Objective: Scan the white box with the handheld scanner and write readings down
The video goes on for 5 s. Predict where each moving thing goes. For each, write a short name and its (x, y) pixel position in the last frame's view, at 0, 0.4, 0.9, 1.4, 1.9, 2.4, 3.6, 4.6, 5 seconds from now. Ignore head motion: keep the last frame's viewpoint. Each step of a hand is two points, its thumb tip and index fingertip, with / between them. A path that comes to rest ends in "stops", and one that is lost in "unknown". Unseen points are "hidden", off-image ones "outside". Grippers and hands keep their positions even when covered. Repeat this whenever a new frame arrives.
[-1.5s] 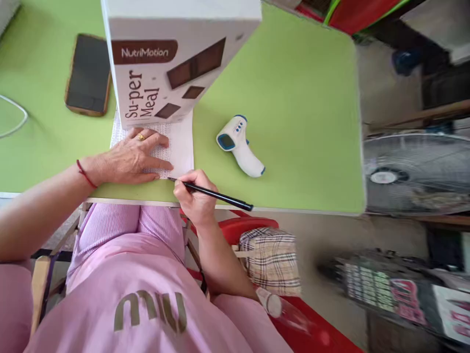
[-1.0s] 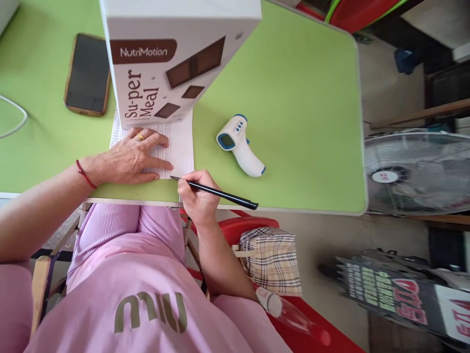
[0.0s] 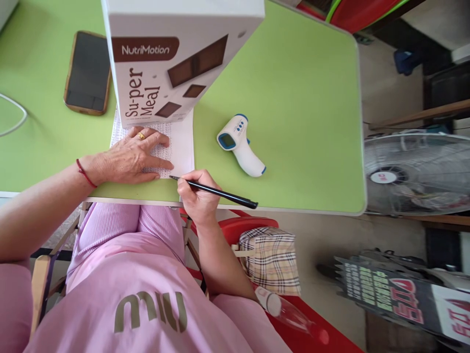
white Super Meal box: (174, 59) (174, 59) (174, 59) (159, 54) (159, 58) (159, 93) (160, 89) stops
white and blue handheld scanner: (240, 144) (240, 144) (240, 144) (233, 131) (235, 133) (188, 168) (178, 163) stops
black pen: (216, 192) (223, 194) (204, 168) (199, 169) stops
left hand: (158, 173)/(170, 170) (157, 173)/(170, 170) (150, 142)/(143, 136) (145, 117)/(101, 36) (144, 113)/(104, 55) (141, 120)/(115, 93) (144, 131)/(125, 86) stops
right hand: (179, 180)/(181, 183) (187, 178)/(186, 181) (208, 154)/(191, 144) (222, 150)/(219, 130) (220, 150)/(231, 136) (161, 183)/(159, 186) (147, 181)/(153, 178) (145, 181)/(151, 183) (145, 182)/(149, 187)

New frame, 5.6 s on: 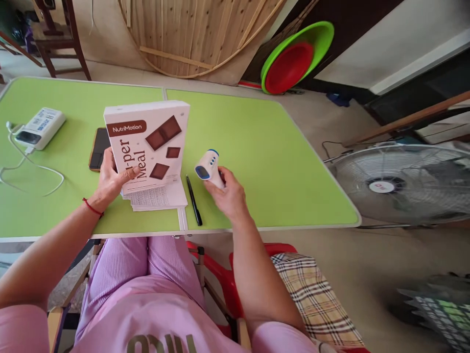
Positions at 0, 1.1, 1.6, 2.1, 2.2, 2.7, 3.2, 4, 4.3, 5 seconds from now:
white Super Meal box: (147, 147) (119, 120) (119, 118) (120, 116) (120, 116) (157, 139) stops
black pen: (194, 201) (194, 201) (194, 201) (194, 201) (194, 201) (194, 201) (197, 199) (183, 177) (197, 183) (191, 180)
stack of handwritten paper sheets: (156, 194) (152, 204) (153, 205) (138, 290) (160, 272) (152, 223) (154, 228) (151, 224) stops
left hand: (140, 171)/(123, 151) (118, 150)/(94, 132) unknown
right hand: (203, 180)/(211, 170) (131, 189)/(142, 160) (148, 177)/(147, 164) (178, 237)/(167, 242) (166, 212)/(158, 212) (160, 186)/(155, 181) (195, 190)/(187, 185) (171, 169)/(167, 174) (174, 181)/(177, 183) (169, 180)/(172, 184)

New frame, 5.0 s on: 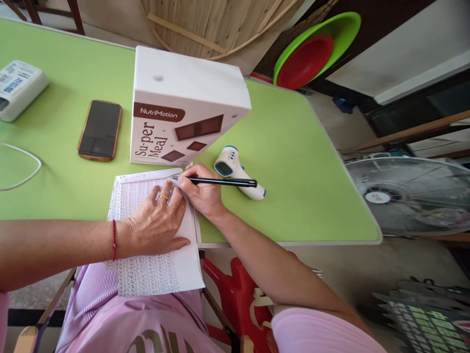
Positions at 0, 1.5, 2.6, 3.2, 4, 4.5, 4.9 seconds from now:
black pen: (217, 181) (216, 182) (219, 181) (218, 181) (217, 181) (254, 195) (195, 183)
left hand: (187, 237)/(180, 195) (187, 237)/(179, 197) (186, 236)/(179, 196) (187, 236)/(180, 195) (186, 237)/(179, 196) (186, 237)/(178, 197) (197, 214)/(191, 193)
right hand: (180, 177)/(182, 182) (180, 177)/(185, 182) (182, 176)/(186, 181) (182, 176)/(186, 182) (182, 176)/(184, 182) (212, 165)/(207, 162) (201, 166)/(187, 160)

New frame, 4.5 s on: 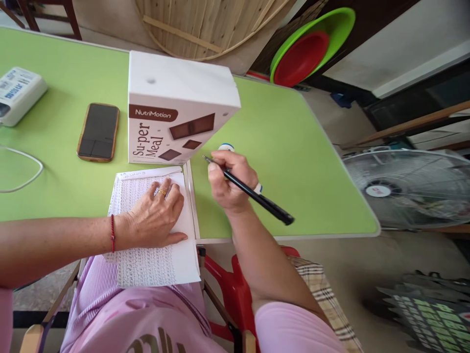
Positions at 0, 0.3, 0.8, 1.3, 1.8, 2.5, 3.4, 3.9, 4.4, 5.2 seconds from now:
white Super Meal box: (176, 113) (176, 113) (166, 116) (170, 116) (175, 129) (169, 127) (171, 126) (174, 117) (177, 109) (176, 105)
white and blue handheld scanner: (229, 151) (229, 151) (229, 162) (214, 195) (186, 192) (189, 189) (187, 190) (183, 188) (231, 154) (232, 165)
black pen: (250, 191) (197, 184) stops
left hand: (185, 234)/(176, 196) (194, 211)/(188, 190) (156, 152)/(132, 97) (155, 149)/(135, 119) (159, 155)/(138, 127) (155, 152)/(138, 125) (158, 150)/(141, 124) unknown
right hand: (207, 163)/(203, 160) (198, 165)/(185, 160) (220, 173)/(228, 165) (199, 215)/(184, 190) (170, 210)/(176, 201) (173, 207)/(178, 207) (171, 203)/(178, 207) (170, 201)/(177, 204) (209, 176)/(211, 169) (202, 164)/(210, 161)

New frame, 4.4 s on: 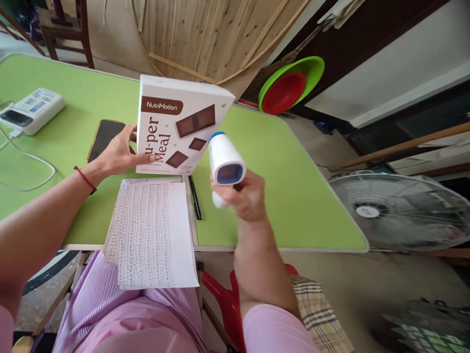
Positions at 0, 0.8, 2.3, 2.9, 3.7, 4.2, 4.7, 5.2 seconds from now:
white and blue handheld scanner: (225, 167) (227, 177) stops
black pen: (195, 196) (195, 196) (215, 184) stops
left hand: (155, 159)/(147, 134) (151, 145)/(138, 124) (170, 216)/(162, 194) stops
right hand: (207, 185)/(208, 180) (200, 176)/(207, 173) (177, 181)/(181, 184) stops

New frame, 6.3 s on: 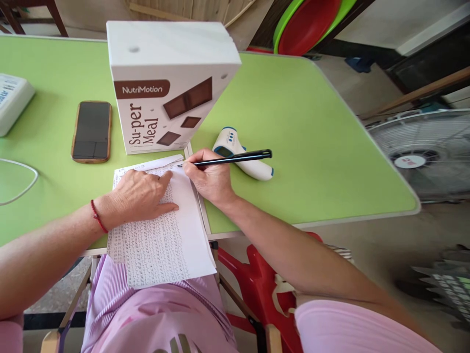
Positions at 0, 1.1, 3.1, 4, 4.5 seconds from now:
white and blue handheld scanner: (239, 151) (239, 151) (283, 59) (183, 159) (186, 162)
black pen: (226, 159) (225, 160) (209, 209) stops
right hand: (183, 163)/(186, 168) (182, 163)/(184, 168) (229, 122)/(233, 110) (168, 181)/(175, 182) (170, 183)/(179, 184)

